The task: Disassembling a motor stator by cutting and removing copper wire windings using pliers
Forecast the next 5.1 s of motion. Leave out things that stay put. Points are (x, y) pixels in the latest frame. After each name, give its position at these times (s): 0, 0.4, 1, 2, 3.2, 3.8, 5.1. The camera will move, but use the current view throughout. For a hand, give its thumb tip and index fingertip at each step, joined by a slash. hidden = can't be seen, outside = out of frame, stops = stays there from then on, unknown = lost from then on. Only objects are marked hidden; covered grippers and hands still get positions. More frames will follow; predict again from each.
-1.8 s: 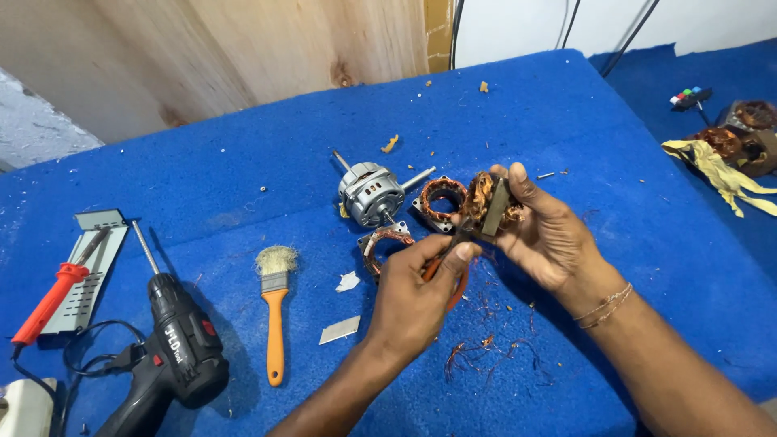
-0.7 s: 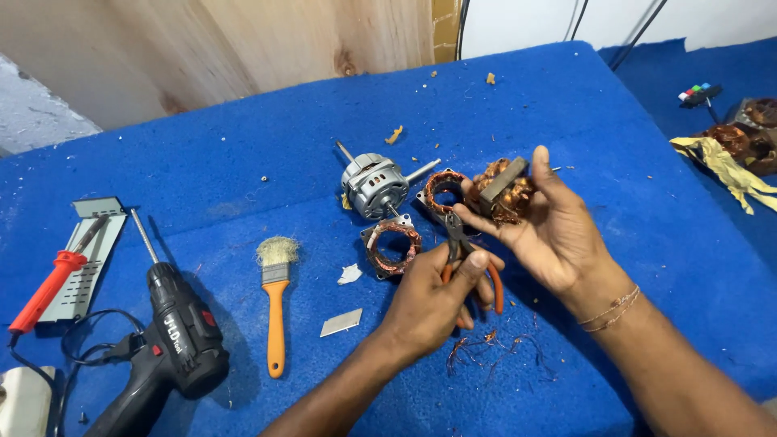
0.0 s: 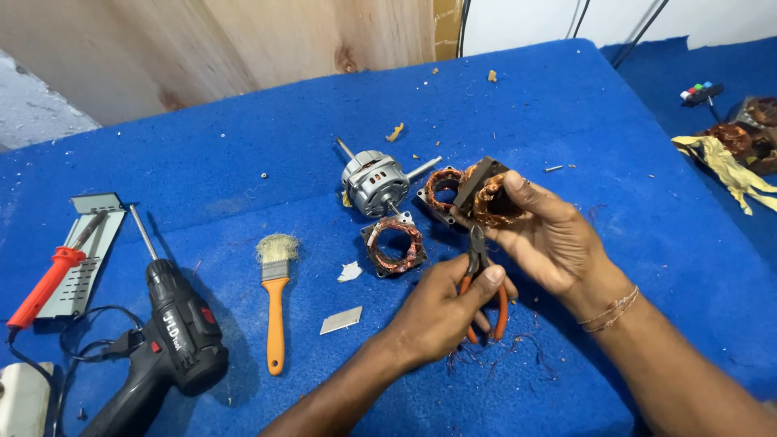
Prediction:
stator with thick copper windings: (488, 194) (475, 201) (480, 196) (476, 193) (456, 200) (476, 196) (465, 209)
orange-handled cutting pliers: (481, 273) (483, 271) (470, 263) (462, 259) (455, 267) (485, 285) (512, 320)
left hand: (502, 270)/(513, 293) (494, 263)/(530, 282) (483, 248)/(495, 280) (477, 244)/(485, 270) (462, 238)/(476, 261) (516, 292)/(503, 316) (542, 325)/(555, 348)
right hand: (510, 179)/(484, 174) (496, 192)/(460, 178) (505, 182)/(481, 164) (480, 210)/(475, 156) (467, 225)/(462, 173) (501, 198)/(481, 157) (503, 211)/(468, 173)

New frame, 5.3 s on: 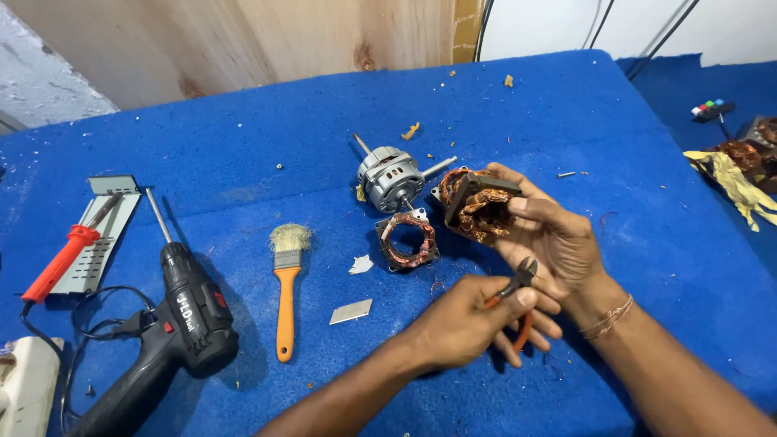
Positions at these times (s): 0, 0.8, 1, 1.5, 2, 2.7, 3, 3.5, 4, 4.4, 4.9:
stator with thick copper windings: (482, 206) (487, 210) (484, 214) (484, 214) (483, 211) (474, 200) (474, 198) (475, 197) (472, 196) (493, 213) (516, 234)
orange-handled cutting pliers: (516, 297) (504, 282) (505, 285) (499, 282) (506, 283) (494, 271) (489, 265) (487, 262) (484, 262) (504, 277) (529, 315)
left hand: (538, 297)/(557, 311) (516, 270)/(557, 291) (517, 269)/(559, 294) (509, 258)/(530, 289) (522, 275)/(557, 295) (504, 257)/(534, 277) (497, 247)/(531, 268) (495, 242)/(532, 260) (494, 242)/(524, 263) (512, 261)/(549, 282) (544, 299)/(575, 336)
right hand: (515, 207)/(488, 170) (529, 215)/(500, 172) (527, 222)/(492, 176) (527, 220)/(493, 174) (521, 215)/(489, 172) (505, 193)/(485, 161) (496, 198)/(492, 171) (505, 198)/(495, 174) (501, 196)/(497, 174) (530, 191)/(507, 176) (535, 196)/(525, 197)

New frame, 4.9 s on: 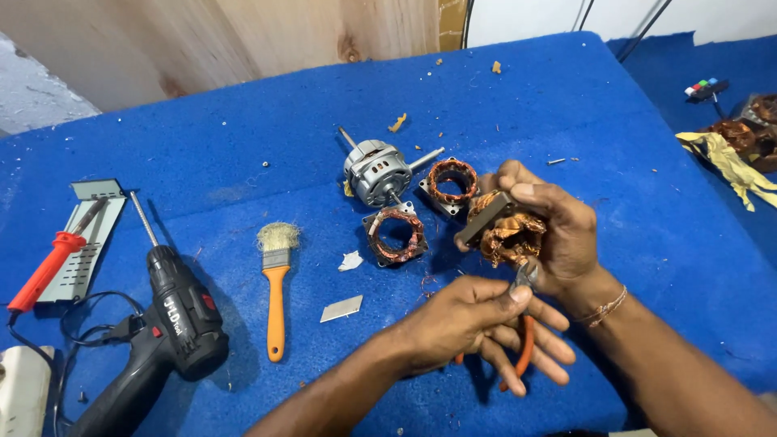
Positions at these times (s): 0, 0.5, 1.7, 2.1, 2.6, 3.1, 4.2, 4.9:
stator with thick copper windings: (501, 228) (495, 247) (508, 214) (496, 229) (498, 230) (495, 236) (514, 225) (520, 218)
orange-handled cutting pliers: (517, 310) (507, 315) (546, 322) (510, 304) (512, 307) (508, 310) (535, 325) (457, 263)
left hand: (531, 294)/(564, 329) (522, 277)/(567, 330) (572, 330)/(566, 367) (523, 281)/(567, 320) (526, 282)/(563, 329) (521, 279)/(562, 331) (561, 329)/(580, 327) (472, 280)/(485, 243)
right hand: (519, 189)/(509, 190) (510, 217)/(498, 212) (519, 174)/(511, 173) (506, 191)/(494, 189) (509, 193)/(498, 192) (509, 200)/(495, 197) (530, 182)/(514, 188) (542, 185)/(537, 180)

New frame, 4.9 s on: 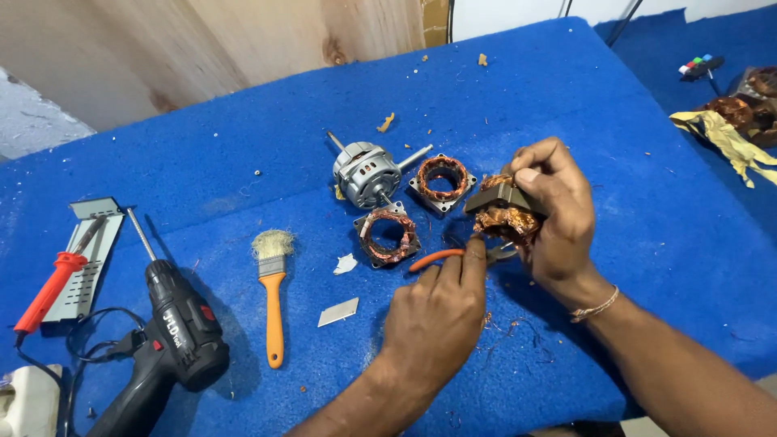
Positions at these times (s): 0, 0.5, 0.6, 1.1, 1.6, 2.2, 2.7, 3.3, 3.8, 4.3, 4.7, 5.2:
stator with thick copper windings: (506, 210) (487, 225) (486, 226) (484, 225) (485, 218) (500, 195) (500, 196) (496, 187) (490, 187) (478, 194) (492, 200) (489, 194)
orange-handled cutting pliers: (459, 255) (459, 255) (459, 255) (459, 255) (503, 267) (477, 250) (462, 250) (458, 240) (474, 271) (469, 255) (485, 259) (480, 264)
left hand: (464, 274)/(475, 237) (466, 275)/(462, 253) (465, 274)/(462, 249) (466, 274)/(468, 283) (480, 280)/(485, 281) (478, 263)/(491, 243) (475, 238)/(486, 238) (456, 228)/(481, 216) (490, 251)/(526, 255) (482, 260)/(519, 257) (495, 263)/(530, 269) (493, 265)/(519, 274)
right hand: (526, 175)/(521, 170) (502, 199)/(501, 193) (503, 198)/(502, 191) (499, 193)/(497, 188) (498, 177)/(492, 181) (517, 152)/(504, 152) (514, 148)/(491, 152) (511, 146)/(482, 152) (500, 142)/(476, 154) (486, 154)/(464, 175) (502, 160)/(477, 179) (501, 153)/(473, 179)

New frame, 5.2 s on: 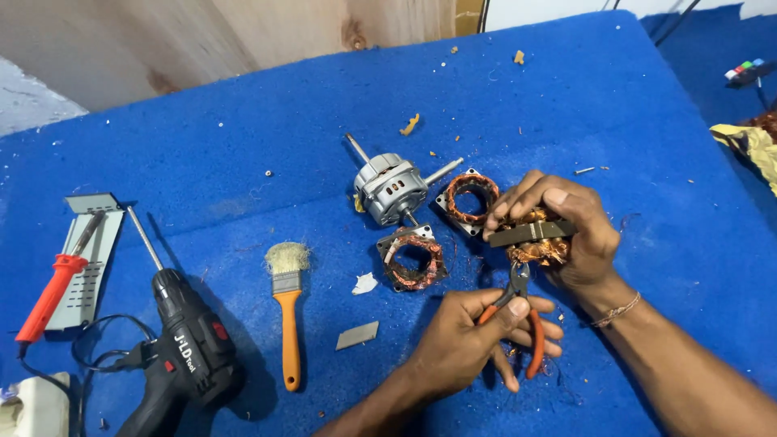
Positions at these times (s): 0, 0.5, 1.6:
stator with thick copper windings: (534, 238) (534, 243) (526, 251)
left hand: (527, 305)/(550, 312) (520, 296)/(542, 301) (514, 295)/(528, 316)
right hand: (553, 196)/(516, 217) (548, 208)/(511, 225) (532, 211)/(499, 240)

